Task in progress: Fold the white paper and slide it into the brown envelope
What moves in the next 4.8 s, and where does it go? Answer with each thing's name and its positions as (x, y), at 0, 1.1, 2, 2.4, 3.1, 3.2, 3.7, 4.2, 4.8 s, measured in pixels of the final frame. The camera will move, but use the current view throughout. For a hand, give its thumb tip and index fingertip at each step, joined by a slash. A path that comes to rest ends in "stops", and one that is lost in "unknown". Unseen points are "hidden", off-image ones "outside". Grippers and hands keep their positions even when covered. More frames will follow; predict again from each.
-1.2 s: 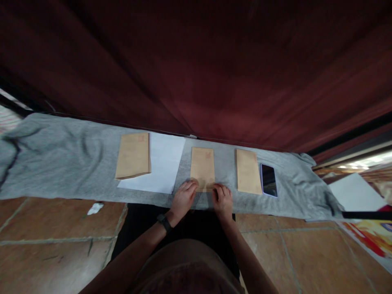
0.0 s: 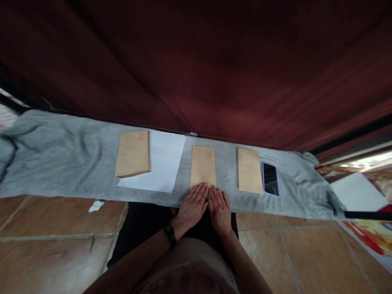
brown paper envelope: (203, 167) (203, 167) (203, 167) (203, 169) (208, 162) (214, 154) (204, 168) (204, 168) (207, 169)
left hand: (206, 203)/(209, 189) (199, 205)/(200, 189) (208, 208)/(209, 190) (210, 210)/(208, 191) (206, 191)/(210, 186) (208, 187)/(211, 186) (207, 185)/(205, 191) (207, 187)/(209, 197) (212, 161)/(216, 154)
right hand: (211, 202)/(210, 190) (209, 201)/(208, 189) (216, 196)/(215, 186) (217, 186)/(216, 186) (213, 184)/(211, 183) (210, 184)/(207, 182) (216, 189)/(213, 183) (213, 201)/(207, 191) (212, 201)/(207, 191)

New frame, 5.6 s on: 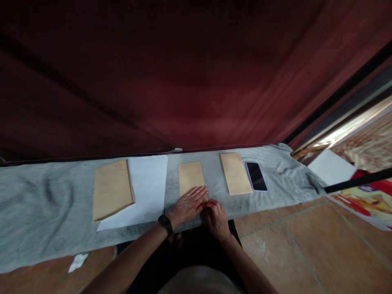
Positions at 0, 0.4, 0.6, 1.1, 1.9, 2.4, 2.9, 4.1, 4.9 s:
left hand: (204, 206)/(209, 194) (203, 228)/(205, 210) (203, 228)/(204, 211) (201, 226)/(205, 209) (201, 223)/(203, 207) (190, 225)/(194, 212) (199, 181)/(201, 171) (192, 228)/(197, 211) (203, 193)/(205, 179)
right hand: (210, 212)/(204, 206) (204, 215)/(197, 204) (199, 211)/(192, 201) (196, 182)/(195, 171) (201, 203)/(197, 191) (209, 218)/(200, 207) (210, 217)/(202, 207) (206, 220)/(199, 208) (205, 218)/(199, 205)

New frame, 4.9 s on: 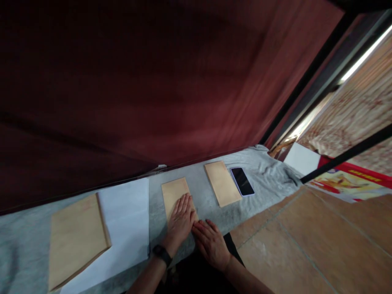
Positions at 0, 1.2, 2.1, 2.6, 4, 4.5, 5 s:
brown paper envelope: (178, 202) (178, 202) (178, 202) (178, 202) (178, 202) (179, 205) (173, 195)
left hand: (193, 213)/(193, 197) (187, 256)/(189, 235) (184, 255)/(188, 235) (185, 256)/(188, 235) (187, 262)/(187, 237) (186, 247)/(186, 231) (180, 224)/(182, 219)
right hand: (199, 242)/(190, 229) (200, 242)/(194, 228) (186, 207)/(184, 195) (183, 198)/(184, 186) (201, 245)/(194, 230) (198, 222)/(196, 217) (195, 217)/(193, 211)

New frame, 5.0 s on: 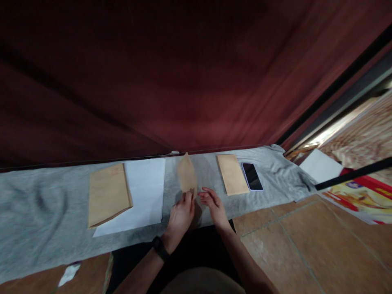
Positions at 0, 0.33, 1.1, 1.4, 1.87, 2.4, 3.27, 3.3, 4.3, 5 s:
brown paper envelope: (187, 175) (187, 184) (193, 184) stops
left hand: (190, 200)/(192, 197) (196, 198)/(195, 200) (200, 221)/(201, 206) (199, 223)/(200, 206) (195, 224)/(196, 205) (196, 226)/(193, 206) (195, 224)/(196, 209) (196, 223)/(196, 208) (205, 179)/(201, 168) (195, 180)/(190, 169)
right hand: (206, 195)/(203, 191) (204, 199)/(203, 198) (208, 202)/(208, 199) (202, 211)/(199, 202) (198, 222)/(196, 206) (204, 219)/(202, 204) (203, 220)/(199, 207) stops

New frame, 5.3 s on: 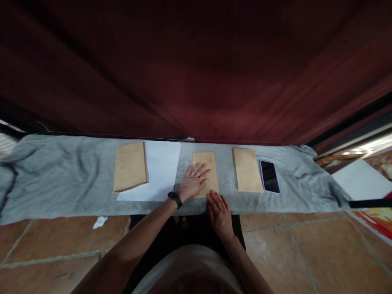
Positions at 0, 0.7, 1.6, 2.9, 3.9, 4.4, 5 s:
left hand: (206, 180)/(210, 171) (206, 214)/(208, 194) (194, 213)/(197, 195) (195, 196)/(194, 182) (203, 196)/(201, 195) stops
right hand: (211, 207)/(207, 195) (210, 208)/(207, 196) (218, 208)/(216, 195) (212, 205)/(208, 193) (214, 194)/(212, 192) (214, 193)/(211, 199) (214, 202)/(211, 192)

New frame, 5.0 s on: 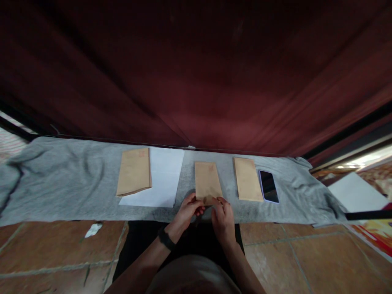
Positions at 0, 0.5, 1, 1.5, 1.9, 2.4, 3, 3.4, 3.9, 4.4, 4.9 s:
brown paper envelope: (208, 182) (222, 178) (209, 184) stops
left hand: (205, 203)/(203, 201) (210, 199)/(211, 198) (212, 207)/(210, 205) (205, 205)/(199, 200) (196, 201)/(196, 195) (215, 214)/(218, 199) (219, 191)/(221, 180) (217, 180)/(217, 170) (210, 211)/(214, 197) (205, 211)/(212, 200) (206, 207)/(212, 198)
right hand: (216, 209)/(213, 199) (225, 197)/(222, 199) (215, 205)/(215, 205) (219, 204)/(218, 204) (219, 205)/(220, 199) unknown

